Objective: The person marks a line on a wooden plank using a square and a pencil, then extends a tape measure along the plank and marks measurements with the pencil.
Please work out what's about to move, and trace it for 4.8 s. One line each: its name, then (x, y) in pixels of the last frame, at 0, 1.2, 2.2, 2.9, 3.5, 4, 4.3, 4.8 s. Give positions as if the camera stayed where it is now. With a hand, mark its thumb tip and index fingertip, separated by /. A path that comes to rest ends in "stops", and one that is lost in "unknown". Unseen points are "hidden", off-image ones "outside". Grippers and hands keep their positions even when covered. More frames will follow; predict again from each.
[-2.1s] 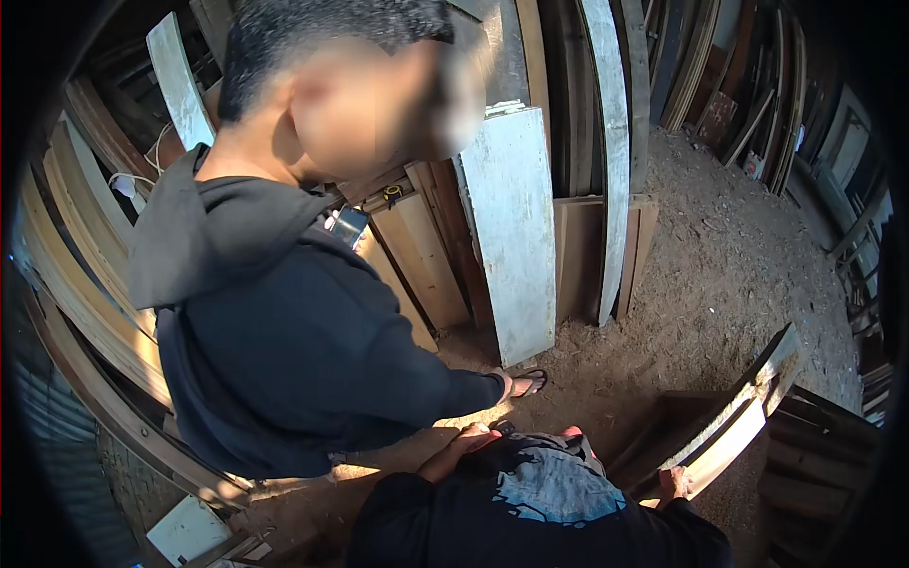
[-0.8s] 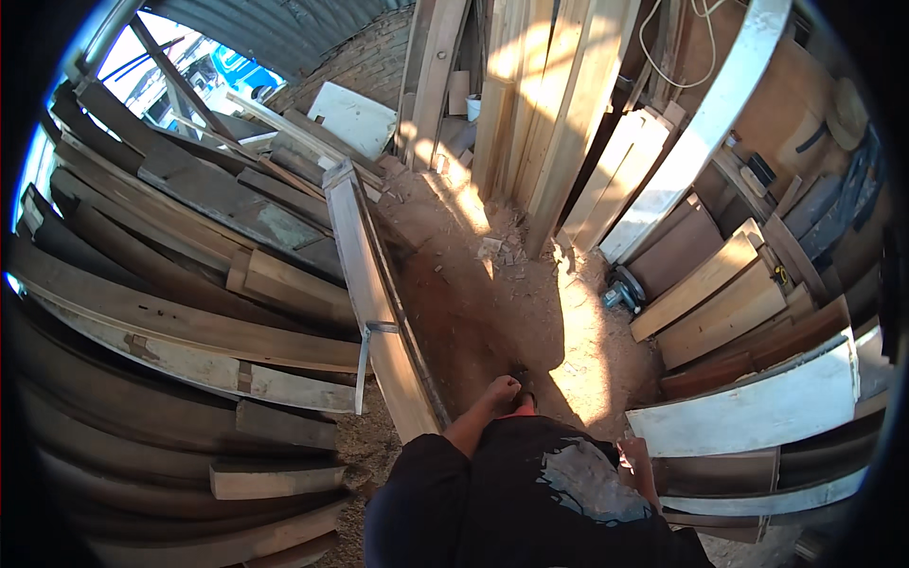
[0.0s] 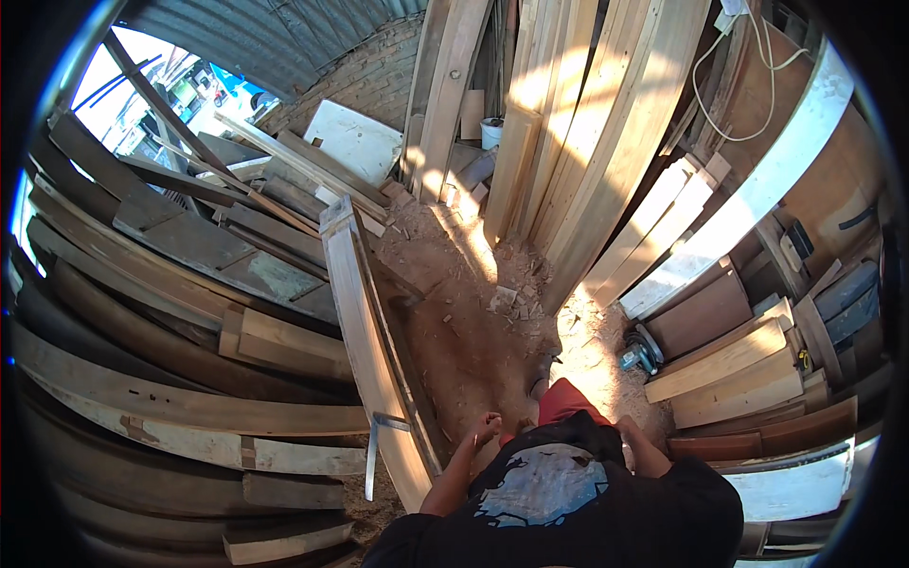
left hand: (501, 418)/(501, 417) (443, 275)/(445, 281) (417, 211)/(415, 222) (457, 95)/(450, 82) (475, 67)/(459, 46) stops
right hand: (604, 424)/(613, 432) (553, 286)/(562, 293) (531, 210)/(535, 218) (502, 173)/(509, 181) (494, 131)/(497, 126) (503, 129)/(504, 129) (507, 123)/(507, 123) (501, 89)/(501, 90)

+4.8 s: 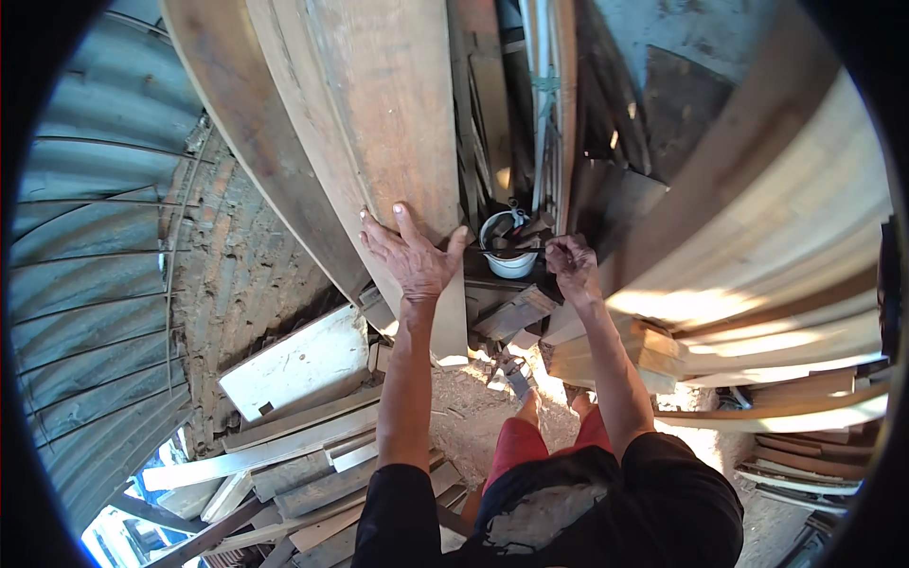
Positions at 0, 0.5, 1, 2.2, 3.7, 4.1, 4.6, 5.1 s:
dark pencil: (557, 251) (596, 381) (744, 369) (652, 436) (666, 504) (677, 541) outside outside
left hand: (462, 230)/(396, 199) (570, 398)/(568, 391) (620, 439)/(610, 434) (627, 434)/(632, 432) (678, 495)/(676, 487) (689, 540)/(687, 536) (670, 544)/(681, 534) (685, 549)/(690, 540)
right hand: (547, 249)/(544, 246) (614, 368)/(605, 369) (749, 372)/(729, 372) (680, 435)/(678, 428) (657, 515)/(643, 513) (663, 548)/(659, 541) outside outside

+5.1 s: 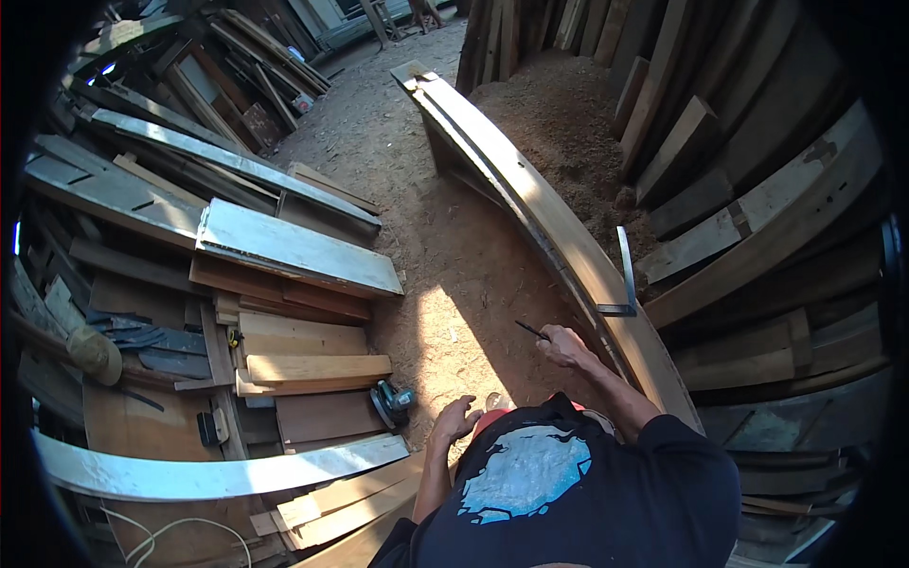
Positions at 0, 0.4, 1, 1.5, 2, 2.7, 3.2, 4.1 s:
dark pencil: (534, 331) (566, 331) (603, 330) (626, 329) (613, 304) (611, 300) (611, 304) hidden
left hand: (482, 412)/(471, 400) (501, 343)/(498, 331) (548, 271)/(550, 263) (562, 175)/(569, 171) (536, 224)/(561, 213) (546, 223)/(565, 223) (503, 204)/(506, 204) (477, 213)/(478, 216)
right hand: (539, 344)/(542, 341) (623, 320)/(637, 324) (620, 314)/(635, 322) (611, 326)/(615, 337) (596, 299)/(605, 320) (598, 299)/(604, 315) stops

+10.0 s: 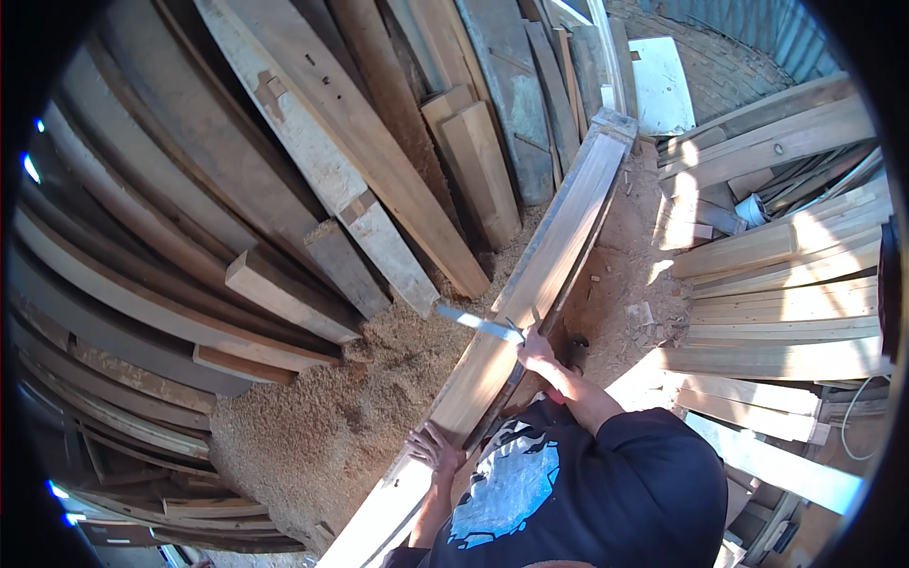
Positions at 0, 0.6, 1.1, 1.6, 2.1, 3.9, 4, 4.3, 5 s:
dark pencil: (517, 329) (598, 280) (641, 225) (652, 158) (629, 152) hidden hidden hidden hidden
metal try square: (487, 327) (570, 275) (626, 210) (645, 145) (628, 139) hidden hidden hidden hidden
left hand: (465, 451)/(426, 423) (519, 387)/(475, 360) (531, 365)/(496, 339) (548, 340)/(511, 318) (582, 289)/(541, 289) (615, 456)/(609, 458) (612, 479)/(608, 479) (625, 536)/(627, 535) outside
right hand: (519, 344)/(529, 334) (596, 296)/(598, 295) (631, 229)/(634, 234) (642, 160)/(644, 163) (627, 156)/(632, 160) (536, 383)/(538, 378) (524, 395)/(526, 390) (486, 489)/(486, 484) (515, 496)/(511, 492)

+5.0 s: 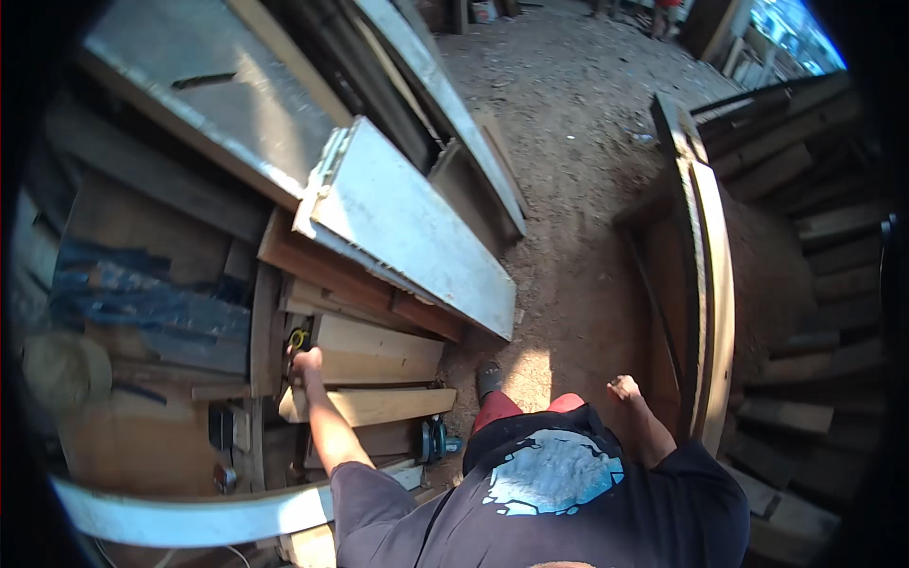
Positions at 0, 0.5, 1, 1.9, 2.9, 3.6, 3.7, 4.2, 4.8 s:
yellow and black tape measure: (297, 342) (299, 334) (471, 341) (719, 291) (743, 268) (739, 287) stops
left hand: (317, 344)/(296, 348) (311, 337)/(303, 341) (470, 351)/(456, 335) (698, 298)/(695, 301) (693, 185)/(691, 187) (692, 230)/(705, 215) (692, 234)/(704, 221) stops
right hand: (606, 387)/(611, 388) (575, 380)/(578, 380) (576, 344)/(579, 345) (692, 298)/(698, 301) (714, 305)/(714, 308) (713, 319)/(709, 329) stops

